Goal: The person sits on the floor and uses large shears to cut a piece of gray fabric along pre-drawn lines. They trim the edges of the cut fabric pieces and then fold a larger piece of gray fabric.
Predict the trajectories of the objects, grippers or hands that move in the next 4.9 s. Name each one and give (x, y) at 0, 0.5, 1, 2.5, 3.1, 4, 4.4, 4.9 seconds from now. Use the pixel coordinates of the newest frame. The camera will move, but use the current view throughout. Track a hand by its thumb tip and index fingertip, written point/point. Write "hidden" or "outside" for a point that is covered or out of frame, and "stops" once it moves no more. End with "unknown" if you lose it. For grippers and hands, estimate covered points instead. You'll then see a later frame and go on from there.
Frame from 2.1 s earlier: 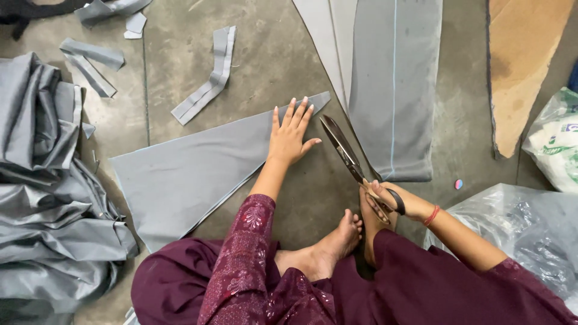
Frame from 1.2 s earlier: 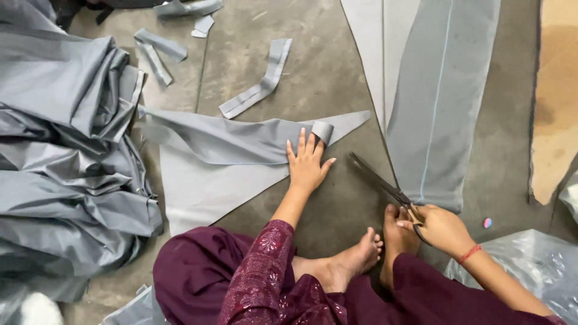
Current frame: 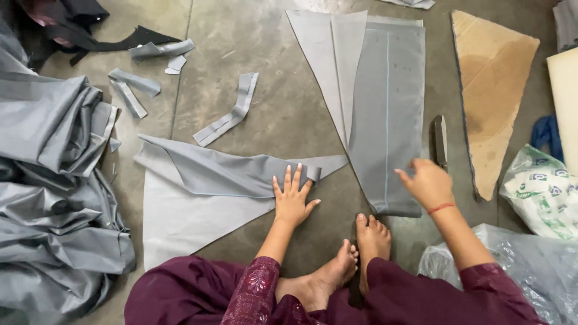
tapered gray fabric panel: (217, 191) (211, 192) (224, 202) (226, 206) (228, 209) (234, 210) stops
left hand: (319, 201)/(311, 177) (262, 190)/(251, 169) (166, 200)/(135, 178) (153, 248)/(141, 237) (155, 224)/(136, 225) (158, 218)/(152, 219) stops
right hand: (396, 172)/(411, 169) (317, 187)/(323, 173) (322, 184)/(331, 179) (332, 183)/(334, 173) (335, 185)/(334, 175) (344, 185)/(339, 174) stops

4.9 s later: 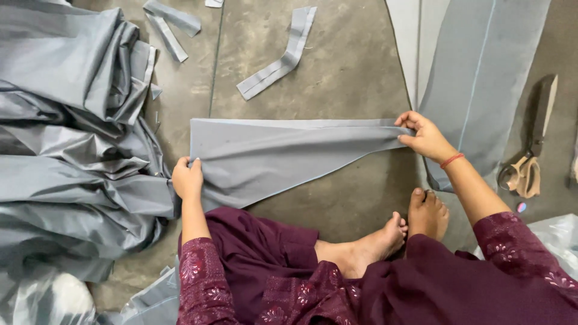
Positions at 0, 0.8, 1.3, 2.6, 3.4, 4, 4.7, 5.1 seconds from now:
large brass-handled shears: (534, 144) (534, 144) (534, 144) (534, 144) (551, 148) (432, 169) (419, 136) (419, 136)
tapered gray fabric panel: (275, 155) (269, 163) (269, 163) (260, 161) (258, 162) (254, 153) stops
left hand: (197, 160)/(189, 160) (197, 148)/(193, 152) (197, 147)/(192, 150) (356, 161)/(354, 130) (379, 144)/(374, 112) (379, 139)/(369, 106) (385, 155)/(378, 123) (386, 153)/(376, 122)
right hand: (400, 139)/(396, 125) (394, 132)/(401, 129) (396, 131)/(402, 128) (460, 137)/(470, 129) (543, 163)/(528, 177) (451, 176)/(429, 206) (418, 162)/(436, 163) (416, 160)/(435, 169)

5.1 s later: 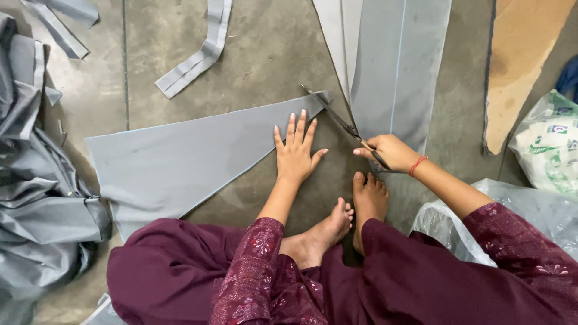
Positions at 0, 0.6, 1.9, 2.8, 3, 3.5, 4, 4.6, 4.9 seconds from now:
large brass-handled shears: (352, 131) (367, 166) (361, 170) (357, 145) (355, 148) (353, 163) (367, 192) (446, 189) (452, 165)
tapered gray fabric panel: (188, 161) (188, 161) (151, 162) outside outside outside hidden hidden hidden
left hand: (326, 150)/(313, 119) (325, 148)/(312, 119) (212, 146)/(212, 141) outside outside (102, 323)/outside (323, 145)/(328, 120) (298, 80)/(292, 52) (398, 95)/(404, 65)
right hand: (354, 153)/(373, 161) (378, 191)/(382, 206) (369, 192)/(374, 204) (380, 169)/(384, 172) (370, 173)/(373, 174) (364, 190)/(367, 185) (371, 215)/(371, 203) (427, 221)/(435, 218) (432, 193)/(434, 200)

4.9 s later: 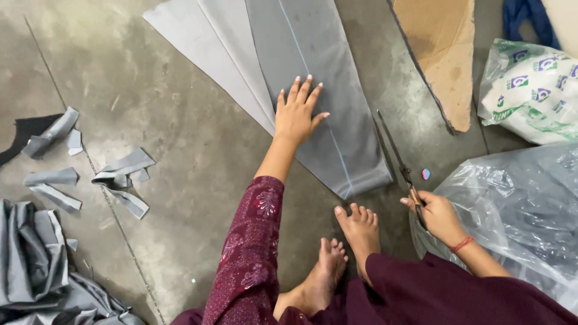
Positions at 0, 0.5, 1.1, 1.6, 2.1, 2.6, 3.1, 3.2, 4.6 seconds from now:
large brass-handled shears: (405, 172) (401, 176) (403, 170) (403, 166) (411, 156) (430, 170) (447, 220) (445, 222) (431, 210)
large gray fabric with blue chalk lines: (294, 77) (286, 69) (281, 70) (274, 80) (264, 85) (256, 109) (286, 108) (286, 107) (253, 109)
left hand: (326, 116)/(319, 84) (227, 75)/(200, 62) (238, 52)/(211, 25) (181, 34)/(160, 16) (169, 45)/(144, 34) (163, 153)/(136, 149) (172, 170)/(157, 169) (165, 170)/(153, 169) (397, 190)/(396, 151)
right hand: (404, 200)/(412, 204) (402, 202)/(413, 206) (402, 196)/(411, 199) (404, 192)/(411, 194) (411, 186)/(417, 194) (433, 194)/(424, 207) (366, 212)/(373, 206) (367, 210)/(374, 206) (373, 211)/(375, 209)

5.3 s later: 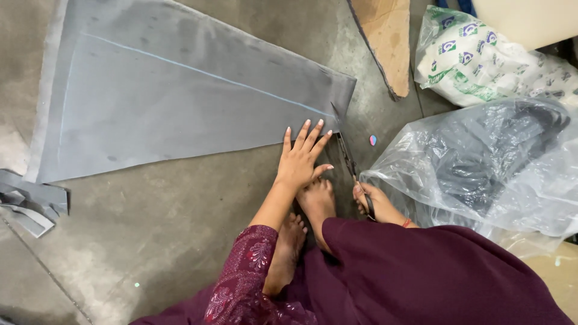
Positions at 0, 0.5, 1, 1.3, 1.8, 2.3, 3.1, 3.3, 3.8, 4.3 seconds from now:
large brass-handled shears: (350, 164) (352, 159) (354, 159) (357, 161) (352, 160) (352, 157) (351, 157) (339, 146) (331, 138) (314, 128)
left hand: (333, 168)/(329, 130) (332, 166)/(325, 131) (333, 164)/(325, 129) (329, 169)/(322, 133) (322, 198)/(313, 156) (321, 200)/(314, 156) (321, 200)/(314, 157) (319, 202)/(316, 160) (322, 200)/(317, 158) (322, 196)/(317, 157)
right hand: (354, 189)/(353, 197) (355, 183)/(357, 191) (356, 182)/(362, 195) (365, 183)/(372, 197) (369, 180)/(376, 188) (368, 176)/(376, 180) (368, 175)/(382, 183) (353, 167)/(362, 170) (345, 160)/(360, 168) (323, 146)/(334, 154)

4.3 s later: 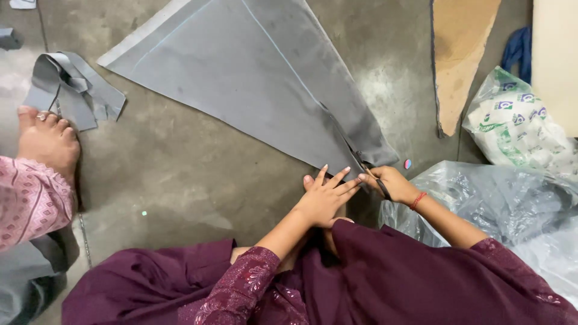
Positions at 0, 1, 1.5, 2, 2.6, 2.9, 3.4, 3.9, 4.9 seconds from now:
large brass-handled shears: (357, 158) (339, 129) (328, 113) (309, 88) (291, 66) (292, 66) (294, 65) (271, 37) (350, 49)
large gray fabric with blue chalk lines: (253, 79) (253, 79) (253, 79) (253, 79) (253, 79) (253, 79) (253, 79) (253, 79) (270, 59)
left hand: (352, 224)/(357, 185) (328, 215)/(355, 187) (342, 215)/(354, 188) (338, 203)/(351, 187) (335, 200)/(350, 187) (335, 198)/(351, 186) (336, 200)/(352, 186) (339, 204)/(351, 186) (244, 199)/(256, 185)
right hand: (362, 176)/(368, 187) (344, 143)/(356, 159) (329, 130)/(346, 144) (311, 107)/(330, 123) (291, 81)/(313, 101) (294, 82)/(316, 99) (295, 83)/(317, 98) (268, 54)/(297, 74) (344, 64)/(347, 89)

